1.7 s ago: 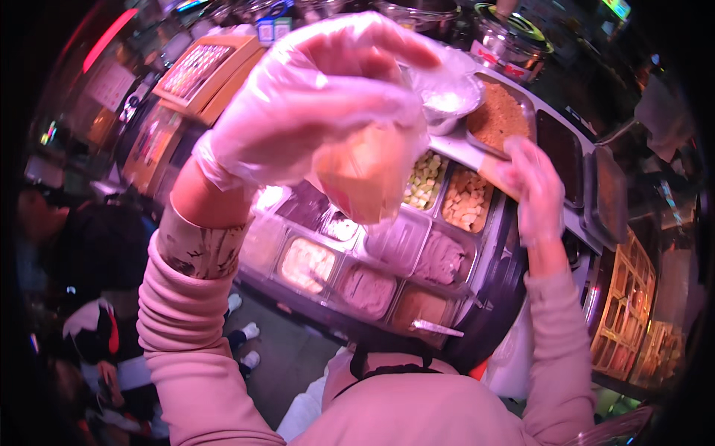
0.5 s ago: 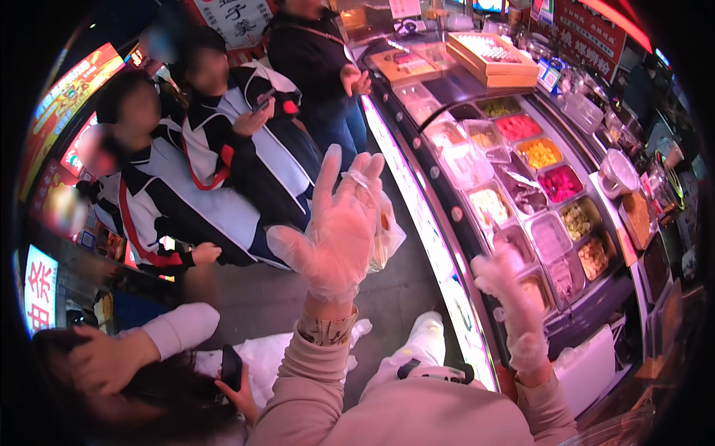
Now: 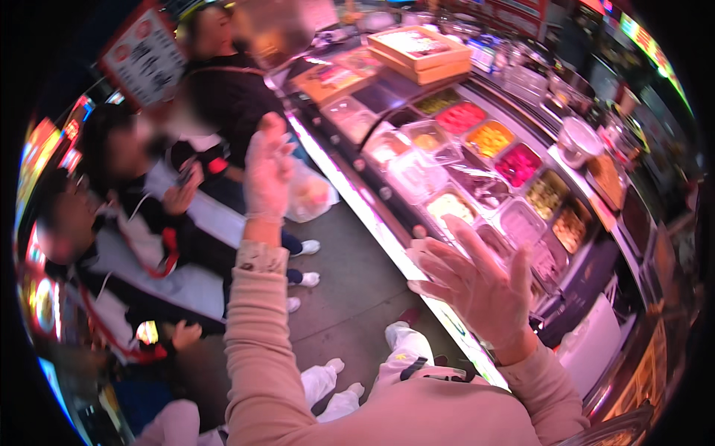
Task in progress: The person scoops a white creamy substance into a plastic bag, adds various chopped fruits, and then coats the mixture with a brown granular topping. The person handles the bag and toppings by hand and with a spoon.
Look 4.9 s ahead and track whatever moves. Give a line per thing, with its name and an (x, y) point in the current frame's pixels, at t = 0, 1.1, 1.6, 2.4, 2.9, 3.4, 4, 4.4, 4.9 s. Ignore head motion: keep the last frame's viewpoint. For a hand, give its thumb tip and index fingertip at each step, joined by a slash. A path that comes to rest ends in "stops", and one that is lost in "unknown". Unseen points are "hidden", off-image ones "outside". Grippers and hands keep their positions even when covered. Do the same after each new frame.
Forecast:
plastic takeaway bag with wrapped snack: (307, 193) (310, 131) hidden hidden hidden hidden hidden hidden hidden
white foam box lid: (588, 343) (588, 343) (591, 346) (621, 373) stops
brown paper pouch: (600, 213) (600, 213) (600, 213) (600, 213) (596, 210) (600, 208) (611, 149) (583, 143) (577, 141)
left hand: (260, 136)/(283, 132) (358, 122)/(358, 120) (563, 359)/(578, 353) (577, 333)/(586, 328) (598, 219)/(589, 224) (595, 220)/(593, 224) (599, 151)/(602, 148) (569, 147)/(577, 153) (583, 136)/(580, 134)
right hand: (530, 244)/(455, 222) (581, 335)/(583, 332) (565, 351)/(581, 328) (620, 317)/(623, 311) (601, 227)/(603, 215) (611, 212)/(609, 208) (608, 137)/(606, 131) (579, 124)/(577, 120) (654, 174)/(626, 163)

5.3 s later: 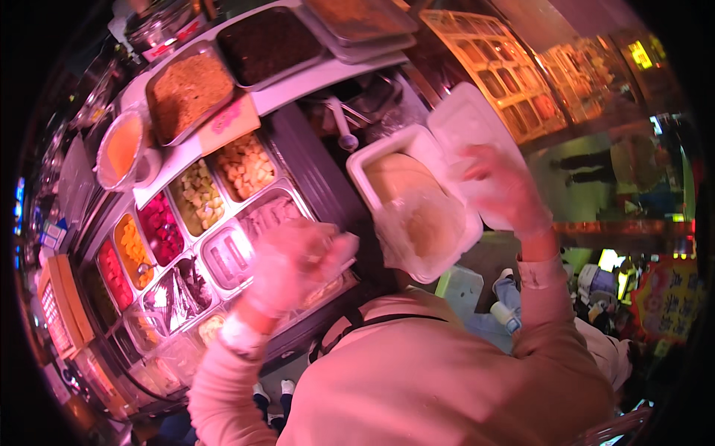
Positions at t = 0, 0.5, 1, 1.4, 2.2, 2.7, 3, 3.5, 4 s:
clear plastic dough cover: (419, 226) (418, 218) (421, 225) (370, 218) (392, 243) (374, 243) (374, 243) (374, 243) (401, 246)
white piece of dough: hidden hidden hidden hidden (447, 204) (434, 217) (434, 224) (413, 209) (400, 203)
left hand: (343, 241)/(331, 241) (402, 197)/(394, 197) (419, 223)/(426, 212) (410, 249)/(412, 229) (442, 211)/(429, 192) (451, 240)/(428, 199) (446, 239)/(437, 207) (443, 216)/(397, 182) (424, 203)/(410, 194)
right hand: (469, 193)/(463, 160) (401, 233)/(400, 232) (406, 225)/(406, 226) (419, 211)/(420, 211) (472, 210)/(458, 201) (423, 224)/(415, 210) (439, 227)/(435, 218) (417, 230)/(409, 224) (445, 184)/(439, 194)

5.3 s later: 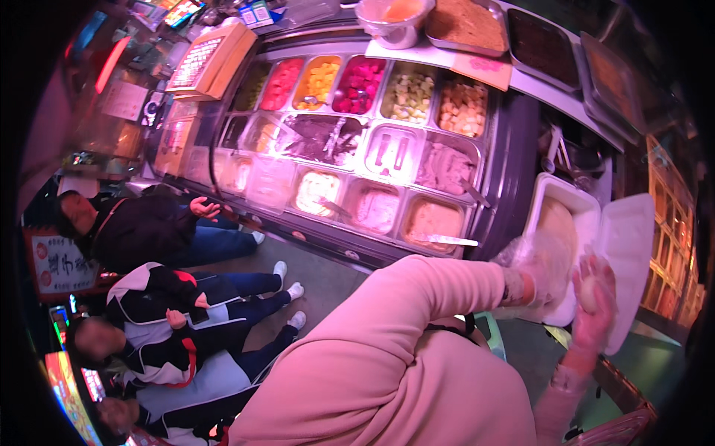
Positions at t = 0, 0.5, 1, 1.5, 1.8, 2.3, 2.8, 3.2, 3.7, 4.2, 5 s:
clear plastic dough cover: (534, 265) (494, 255) stops
white piece of dough: (589, 292) (546, 243) (429, 213) (365, 217) (349, 205) (333, 203) (363, 204) (374, 195) (360, 192) (382, 179) (385, 162)
metal spatula: (475, 194) (475, 194) (475, 194) (475, 194) (475, 194) (475, 194) (472, 181) (469, 173) (461, 168) (466, 168) (418, 134)
left hand: (555, 301)/(555, 290) (498, 222)/(511, 208) (435, 206)/(435, 187) (333, 204)/(366, 195) (323, 204)/(353, 191) (324, 226)/(334, 190) (349, 224)/(364, 193) (354, 191)/(369, 184) (330, 189)/(356, 178) (363, 176)/(380, 168) (359, 150)/(389, 145)
right hand: (603, 284)/(603, 260) (561, 231)/(551, 204) (467, 192)/(455, 159) (374, 187)/(374, 186) (364, 164)/(347, 188) (356, 161)/(362, 162) (405, 156)/(405, 154) (475, 186)/(477, 188) (469, 179)/(470, 181) (474, 176)/(481, 179) (458, 174)/(433, 139)

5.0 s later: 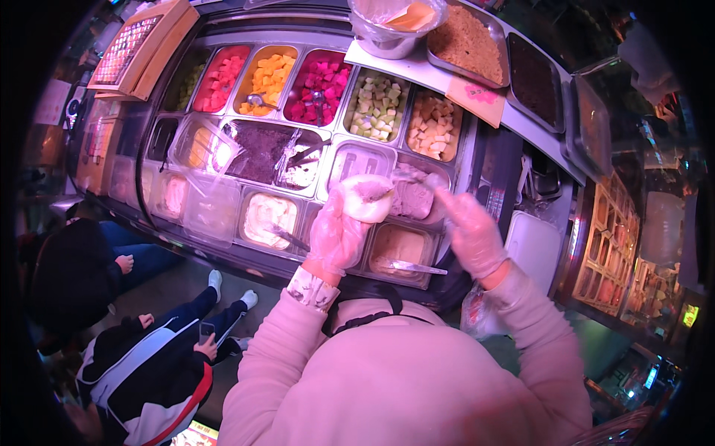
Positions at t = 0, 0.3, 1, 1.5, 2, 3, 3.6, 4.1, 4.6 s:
white piece of dough: (366, 198) (363, 193) (344, 224) (319, 238) (277, 226) (342, 213) (307, 223) (219, 25) (315, 161)
metal spatula: (416, 177) (373, 215) (406, 242) (440, 205) (431, 192) (368, 212) (465, 178) (432, 189) (427, 190)
left hand: (337, 182)/(371, 176) (330, 189)/(362, 173) (306, 221)/(342, 200) (308, 230)/(319, 223) (255, 218)/(269, 206) (330, 188)/(347, 187) (311, 212)/(314, 208) (185, 10)/(218, 21) (282, 132)/(330, 136)
right hand: (448, 219)/(432, 185) (400, 243)/(389, 211) (432, 251)/(419, 229) (450, 231)/(444, 204) (434, 198)/(433, 199) (407, 246)/(395, 213) (441, 223)/(442, 198) (433, 204)/(433, 204) (446, 208)/(445, 223)

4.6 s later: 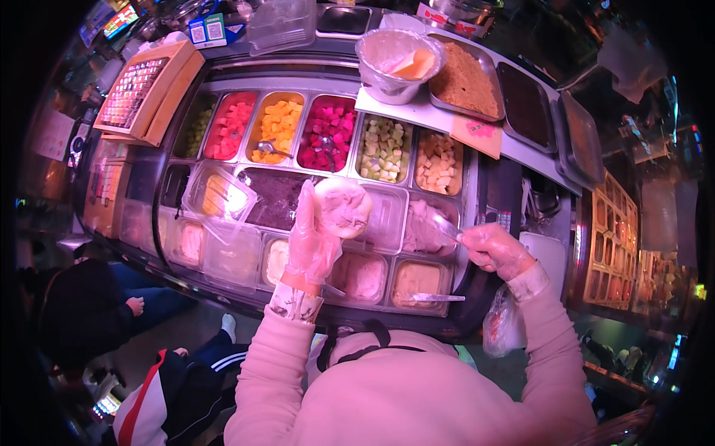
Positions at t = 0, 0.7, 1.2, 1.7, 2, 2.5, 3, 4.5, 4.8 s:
white piece of dough: (341, 209) (306, 230) (352, 249) (358, 244) (324, 249) (259, 269) (256, 289) (288, 283) (278, 252)
metal spatula: (444, 226) (439, 225) (447, 240) (404, 263) (407, 282) hidden hidden hidden hidden
dark metal spatula: (321, 199) (321, 199) (321, 199) (321, 199) (321, 199) (319, 200) (322, 211) hidden (330, 216)
left hand: (308, 183)/(352, 184) (316, 218)/(324, 219) (313, 233)/(347, 223) (382, 249)/(367, 225) (338, 243)/(324, 228) (262, 259)/(263, 255) (245, 284)/(256, 273) (241, 281)/(278, 267) (237, 246)/(276, 233)
right hand: (461, 240)/(460, 253) (441, 251)/(438, 252) (447, 252)/(446, 254) (423, 283)/(418, 299) (417, 297)/(409, 291) (345, 208)/(345, 207) (339, 216)/(340, 213) (300, 216)/(297, 210) (345, 219)/(346, 225)

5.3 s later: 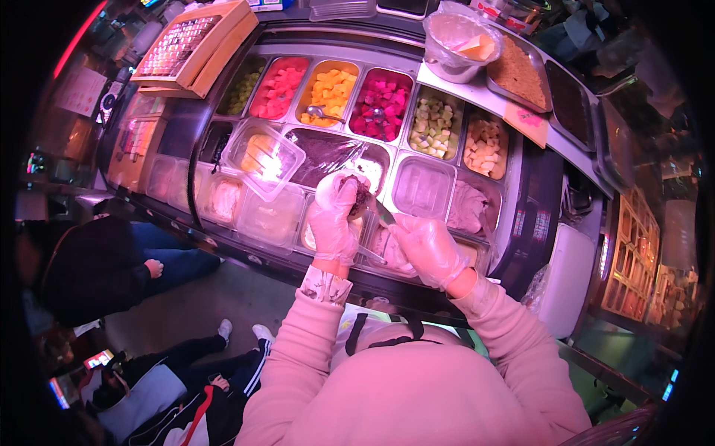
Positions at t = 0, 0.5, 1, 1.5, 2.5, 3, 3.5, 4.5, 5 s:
white piece of dough: (344, 193) (316, 203) (304, 207) (295, 204) (281, 217) (297, 202) (311, 173) (304, 186) (288, 279)
dark metal spatula: (380, 210) (356, 231) (340, 228) (340, 241) (368, 176) (355, 191) (373, 172) (367, 173) (359, 186)
left hand: (348, 183)/(351, 176) (317, 189)/(316, 184) (327, 203)/(307, 188) (307, 194)/(296, 184) (285, 213)/(282, 200) (297, 194)/(295, 185) (300, 173)/(300, 156) (311, 188)/(293, 166) (242, 285)/(270, 257)
right hand: (391, 229)/(389, 233) (370, 254)/(375, 267) (360, 255)/(351, 263) (377, 255)/(371, 261) (385, 196)/(386, 198) (367, 200)/(373, 202) (412, 204)/(409, 213) (368, 196)/(366, 199) (404, 232)/(412, 236)

